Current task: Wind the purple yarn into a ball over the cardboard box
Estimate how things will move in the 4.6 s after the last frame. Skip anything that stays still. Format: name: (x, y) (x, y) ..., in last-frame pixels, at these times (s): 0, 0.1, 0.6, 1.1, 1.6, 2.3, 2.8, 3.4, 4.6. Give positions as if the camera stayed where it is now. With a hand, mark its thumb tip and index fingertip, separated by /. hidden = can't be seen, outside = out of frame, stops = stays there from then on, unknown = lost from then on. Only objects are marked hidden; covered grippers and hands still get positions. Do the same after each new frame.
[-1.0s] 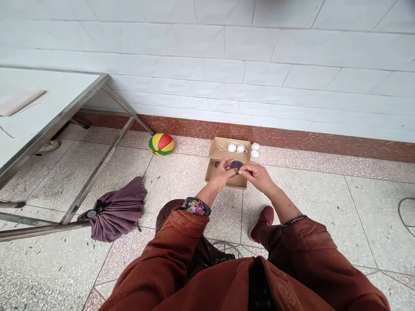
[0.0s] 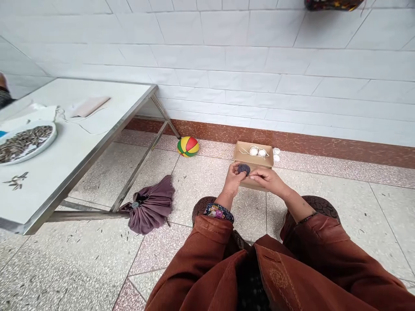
large purple yarn ball: (243, 169) (246, 174) (262, 182) (269, 179) (280, 189) (274, 198) (293, 215) (293, 222) (278, 208)
left hand: (247, 173)/(240, 164) (251, 178)/(244, 167) (263, 185)/(258, 175) (273, 180)/(262, 172) (283, 195)/(273, 181) (278, 202)/(263, 185) (295, 223)/(285, 196) (298, 231)/(289, 204) (283, 215)/(268, 194)
right hand: (250, 177)/(248, 179) (251, 174)/(251, 176) (264, 181)/(263, 185) (275, 198)/(273, 200) (294, 211)/(288, 212) (275, 210)/(274, 213) (289, 197)/(286, 200) (297, 207)/(293, 209) (283, 235)/(279, 236)

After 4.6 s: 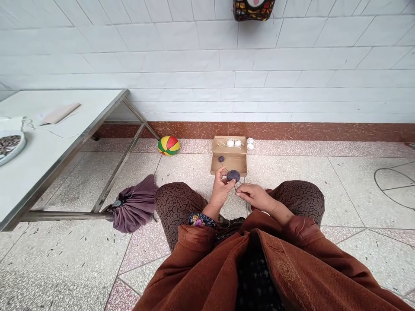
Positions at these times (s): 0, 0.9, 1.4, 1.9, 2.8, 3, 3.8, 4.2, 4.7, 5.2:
large purple yarn ball: (233, 176) (235, 174) (233, 174) (237, 174) (232, 174) (235, 178) (237, 179) (236, 176) (247, 186) (234, 177)
left hand: (236, 180)/(227, 168) (239, 176)/(235, 169) (236, 175)/(233, 170) (239, 177)/(238, 167) (236, 179)/(230, 169) (241, 185)/(237, 174) (242, 186)/(236, 176) (239, 182)/(231, 173) (248, 194)/(244, 181) (241, 183)/(231, 174)
right hand: (236, 194)/(236, 197) (239, 171)/(237, 175) (238, 182)/(239, 186) (242, 179)/(241, 182) (242, 185)/(241, 187) (241, 177)/(241, 179) (240, 174)/(239, 178) (238, 184)/(238, 187) (241, 171)/(242, 175) (239, 182)/(242, 187)

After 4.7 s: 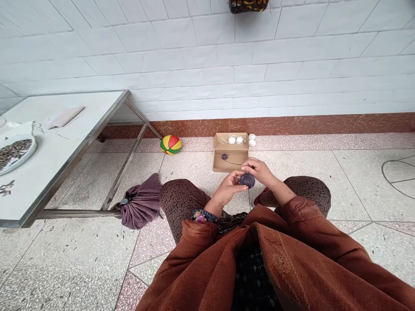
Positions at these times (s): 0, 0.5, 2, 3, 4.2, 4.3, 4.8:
large purple yarn ball: (247, 181) (235, 172) (239, 176) (231, 173) (239, 178) stops
left hand: (248, 188)/(244, 176) (241, 178)/(231, 169) (239, 179)/(235, 171) (233, 175)/(227, 170) (241, 183)/(233, 166) (239, 182)/(235, 167) (241, 184)/(235, 169)
right hand: (241, 166)/(242, 170) (240, 177)/(243, 181) (237, 165)/(239, 170) (234, 189)/(237, 192) (236, 163)/(238, 167) (236, 168)/(238, 172) (238, 173)/(239, 176)

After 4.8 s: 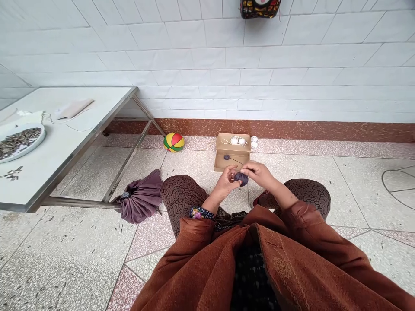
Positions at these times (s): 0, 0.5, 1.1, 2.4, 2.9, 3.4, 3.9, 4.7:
large purple yarn ball: (241, 179) (235, 174) (233, 173) (239, 174) (242, 176) (241, 179) (234, 175) (238, 178)
left hand: (243, 182)/(238, 168) (239, 177)/(235, 169) (236, 175)/(234, 169) (241, 176)/(240, 166) (241, 178)/(243, 168) (244, 183)/(239, 167) (237, 178)/(235, 170) (241, 179)/(240, 172)
right hand: (241, 171)/(241, 175) (240, 184)/(239, 186) (238, 186)/(239, 188) (242, 182)/(241, 186) (244, 172)/(244, 176) (243, 171)/(242, 174) (240, 191)/(240, 193) (240, 176)/(239, 180)

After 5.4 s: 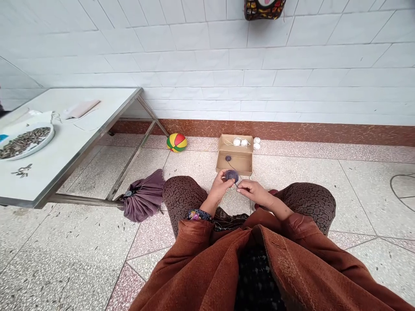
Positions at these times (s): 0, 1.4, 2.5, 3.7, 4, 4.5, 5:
large purple yarn ball: (231, 176) (225, 143) hidden (236, 149) (231, 148) (236, 154) (234, 149)
left hand: (236, 180)/(232, 172) (228, 145)/(226, 139) unknown
right hand: (237, 190)/(238, 192) (229, 154)/(230, 157) (238, 147)/(238, 151) (238, 149)/(239, 153) (235, 154)/(235, 158) (237, 146)/(239, 152) (237, 155)/(236, 156)

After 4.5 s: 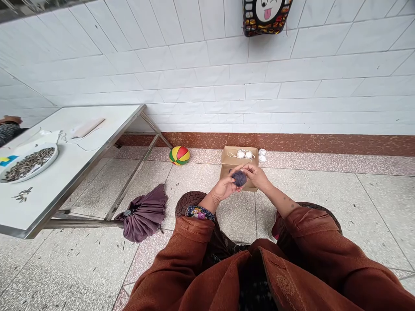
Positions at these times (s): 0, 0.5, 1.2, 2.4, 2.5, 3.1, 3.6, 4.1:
large purple yarn ball: (239, 178) (236, 173) (242, 183) (231, 178) (231, 178) (231, 179) (232, 190) (238, 202)
left hand: (236, 181)/(244, 166) (236, 177)/(236, 168) (241, 187)/(244, 174) (234, 180)/(231, 174) (235, 181)/(231, 174) (235, 183)/(230, 173) (233, 197)/(232, 182) (237, 208)/(240, 190)
right hand: (240, 169)/(243, 174) (241, 178)/(240, 178) (242, 173)/(243, 176) (237, 189)/(236, 191) (237, 188)/(237, 191) (236, 191)/(236, 195) (237, 196)/(239, 201) (240, 188)/(239, 192)

